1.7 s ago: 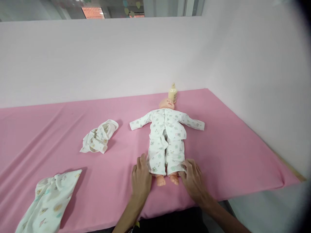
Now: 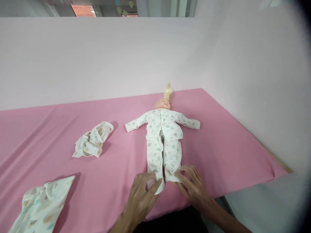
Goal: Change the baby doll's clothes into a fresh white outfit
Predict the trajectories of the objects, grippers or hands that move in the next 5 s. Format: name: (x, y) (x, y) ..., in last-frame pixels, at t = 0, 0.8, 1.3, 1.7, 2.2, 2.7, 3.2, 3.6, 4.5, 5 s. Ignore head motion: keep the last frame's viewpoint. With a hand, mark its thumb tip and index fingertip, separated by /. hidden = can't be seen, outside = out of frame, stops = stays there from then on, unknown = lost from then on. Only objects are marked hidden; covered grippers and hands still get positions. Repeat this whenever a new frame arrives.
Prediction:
white baby pants with green print: (164, 157) (165, 164) (164, 163) (163, 149) stops
left hand: (153, 186)/(162, 181) (146, 199)/(151, 198) (154, 196)/(162, 193) (155, 143)/(154, 137) (155, 142)/(158, 143) (156, 116)/(160, 115) (157, 117)/(161, 116) (158, 115)/(161, 113) (159, 111)/(161, 111) (158, 110)/(159, 111)
right hand: (181, 180)/(175, 175) (189, 193)/(186, 192) (172, 195)/(170, 196) (169, 144)/(170, 140) (167, 140)/(166, 144) (162, 111)/(164, 112) (160, 111)/(159, 112) unknown

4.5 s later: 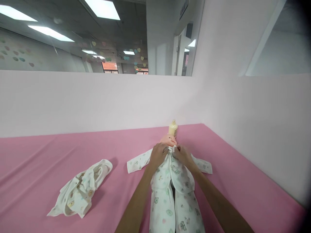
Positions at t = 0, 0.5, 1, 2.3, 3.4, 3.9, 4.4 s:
left hand: (168, 149)/(170, 149) (167, 148)/(168, 149) (170, 150)/(170, 145) (168, 150)/(170, 152) (164, 148)/(165, 150) (164, 149)/(166, 151) (171, 161)/(171, 162)
right hand: (176, 146)/(176, 150) (174, 154)/(174, 154) (176, 155)/(175, 155) (174, 152)/(176, 155) (174, 160)/(175, 163) (173, 163)/(171, 164) (177, 158)/(178, 161)

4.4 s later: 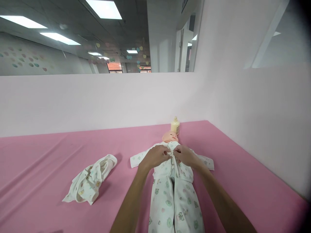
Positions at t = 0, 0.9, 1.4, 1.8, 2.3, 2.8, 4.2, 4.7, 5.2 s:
baby doll: (173, 167) (173, 167) (173, 167) (170, 165) (171, 166) (174, 167) (174, 167) (180, 165) (177, 164)
white baby shirt with green print: (173, 161) (172, 154) (171, 156) (168, 157) (167, 158) (167, 161) (185, 159) (190, 159) (193, 161)
left hand: (170, 156)/(170, 158) (143, 147)/(142, 151) (151, 149)/(146, 147) (150, 149)/(148, 151) (143, 153)/(141, 153) (142, 154)/(140, 154) (138, 146)/(138, 148) (182, 145)/(184, 145) (187, 150)/(189, 149)
right hand: (176, 154)/(177, 157) (198, 144)/(200, 148) (188, 149)/(188, 150) (155, 158)/(153, 152) (157, 155)/(152, 151) (161, 152)/(157, 146) (143, 158)/(142, 152) (210, 156)/(215, 163) (206, 155)/(208, 159)

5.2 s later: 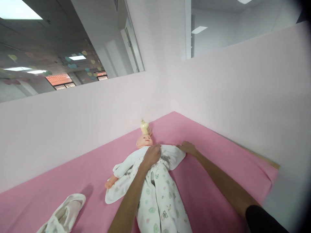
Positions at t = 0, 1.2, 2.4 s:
white baby shirt with green print: (169, 156) (178, 157) (179, 156)
left hand: (159, 150)/(161, 147) (174, 152)/(174, 149) (171, 150)/(172, 144)
right hand: (178, 146)/(181, 148) (178, 148)/(181, 147) (189, 144)/(187, 146)

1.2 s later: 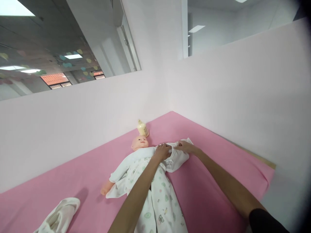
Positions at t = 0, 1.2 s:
right hand: (175, 148)/(178, 148) (186, 144)/(184, 147)

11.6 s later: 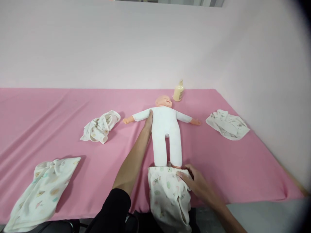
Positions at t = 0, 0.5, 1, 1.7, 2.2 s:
white baby pants with green print: (170, 195) (169, 201) (168, 209) (169, 202) (164, 209)
right hand: (181, 171)/(181, 172) (179, 201)/(180, 202) (168, 200)/(165, 197) (177, 176)/(172, 175) (186, 182)/(186, 185)

